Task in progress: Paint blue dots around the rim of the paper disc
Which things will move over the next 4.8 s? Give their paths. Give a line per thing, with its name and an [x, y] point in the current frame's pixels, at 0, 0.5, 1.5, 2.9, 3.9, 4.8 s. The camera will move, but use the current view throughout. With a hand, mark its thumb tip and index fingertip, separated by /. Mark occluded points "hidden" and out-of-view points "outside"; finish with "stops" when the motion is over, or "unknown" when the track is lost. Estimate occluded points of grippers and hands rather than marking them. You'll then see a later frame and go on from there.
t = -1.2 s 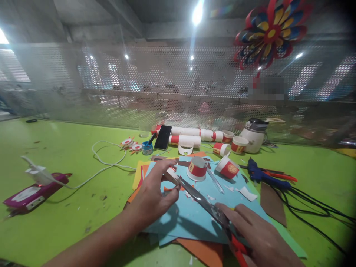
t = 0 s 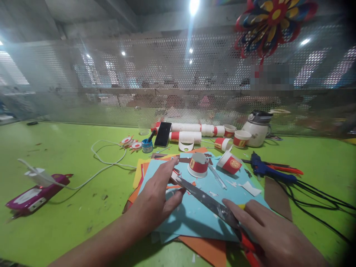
red and yellow handled scissors: [224, 213] [226, 213] [227, 212] [228, 215] [233, 199] [237, 200]
paper cup base disc: [175, 177] [175, 179] [175, 181] [175, 180] [175, 181] [172, 193]
left hand: [178, 187]/[180, 159] [179, 188]/[182, 158] [176, 190]/[183, 162] [177, 190]/[182, 163] [185, 190]/[180, 170] [169, 183]/[189, 186]
right hand: [246, 228]/[224, 205] [248, 225]/[226, 204] [244, 226]/[223, 205] [244, 229]/[221, 209] [244, 212]/[226, 195] [254, 211]/[234, 191]

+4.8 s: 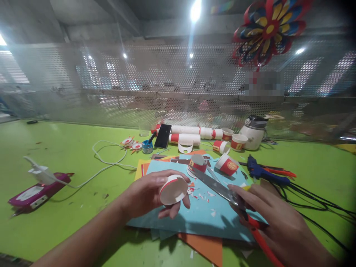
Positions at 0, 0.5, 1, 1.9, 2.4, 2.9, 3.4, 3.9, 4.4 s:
red and yellow handled scissors: [234, 199] [233, 206] [232, 205] [230, 204] [230, 204] [230, 203] [242, 198] [228, 209] [229, 207]
paper cup base disc: [173, 190] [171, 198] [174, 196] [175, 194] [177, 194] [177, 193] [172, 183] [180, 177] [176, 172]
left hand: [171, 180]/[189, 184] [168, 178]/[187, 198] [170, 178]/[186, 196] [170, 175]/[191, 192] [172, 175]/[193, 194] [173, 175]/[193, 194] [167, 169]/[185, 179] [183, 189]/[185, 164] [180, 181]/[178, 161]

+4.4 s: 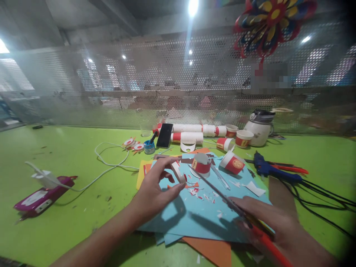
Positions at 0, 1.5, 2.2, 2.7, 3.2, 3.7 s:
red and yellow handled scissors: [236, 208] [225, 211] stops
right hand: [236, 223]/[222, 211] [239, 227]/[222, 203] [242, 227]/[224, 203] [241, 227]/[225, 204] [240, 227]/[222, 204] [240, 231]/[224, 206]

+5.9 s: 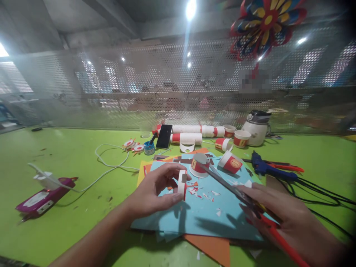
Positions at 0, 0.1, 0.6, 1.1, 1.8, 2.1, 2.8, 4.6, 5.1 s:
red and yellow handled scissors: [244, 198] [246, 195] [238, 195] [239, 186] [228, 168] [224, 167] [201, 157] [218, 202] [216, 198]
paper cup base disc: [182, 185] [182, 186] [179, 180] [189, 183] [205, 182] [210, 188] [199, 179] [172, 162] [171, 162]
left hand: [185, 195]/[187, 173] [182, 195]/[188, 173] [171, 174]/[185, 168] [193, 191]/[193, 171] [209, 202]/[201, 166] [213, 212]/[207, 177] [195, 169]/[205, 170] [165, 156]/[174, 151] [163, 155]/[175, 158]
right hand: [247, 207]/[236, 192] [244, 207]/[234, 187] [236, 203]/[225, 191] [234, 201]/[226, 190] [212, 186]/[200, 176] [216, 191]/[205, 164] [205, 171]/[196, 148] [226, 207]/[227, 242] [225, 208]/[228, 241]

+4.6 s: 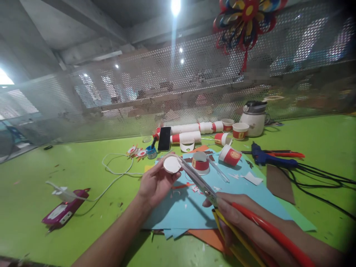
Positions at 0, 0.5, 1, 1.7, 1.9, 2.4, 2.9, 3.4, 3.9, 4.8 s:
red and yellow handled scissors: [212, 198] [212, 194] [210, 195] [218, 185] [231, 176] [217, 184] [229, 174] [226, 175] [226, 177] [226, 179]
paper cup base disc: [172, 165] [171, 164] [171, 165] [174, 169] [187, 183] [204, 210] [211, 201] [210, 204] [206, 203] [203, 203]
left hand: [165, 159]/[173, 154] [163, 158]/[174, 160] [164, 159]/[173, 162] [169, 160]/[175, 165] [185, 167]/[190, 178] [211, 186]/[211, 200] [216, 222]/[214, 181] [215, 223]/[213, 187] [210, 220]/[213, 189] [207, 217]/[210, 191]
right hand: [217, 202]/[223, 233] [218, 203]/[224, 232] [218, 205]/[218, 227] [212, 193]/[214, 198] [218, 187]/[215, 182] [205, 204]/[202, 179] [217, 185]/[207, 181] [215, 188]/[207, 181] [215, 190]/[209, 180] [215, 195]/[216, 206]

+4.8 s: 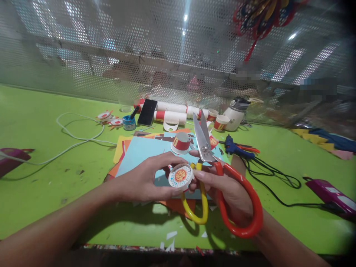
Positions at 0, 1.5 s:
red and yellow handled scissors: [208, 157] [200, 168]
paper cup base disc: [180, 177] [170, 154]
left hand: [181, 189]/[189, 167] [172, 164]/[175, 141]

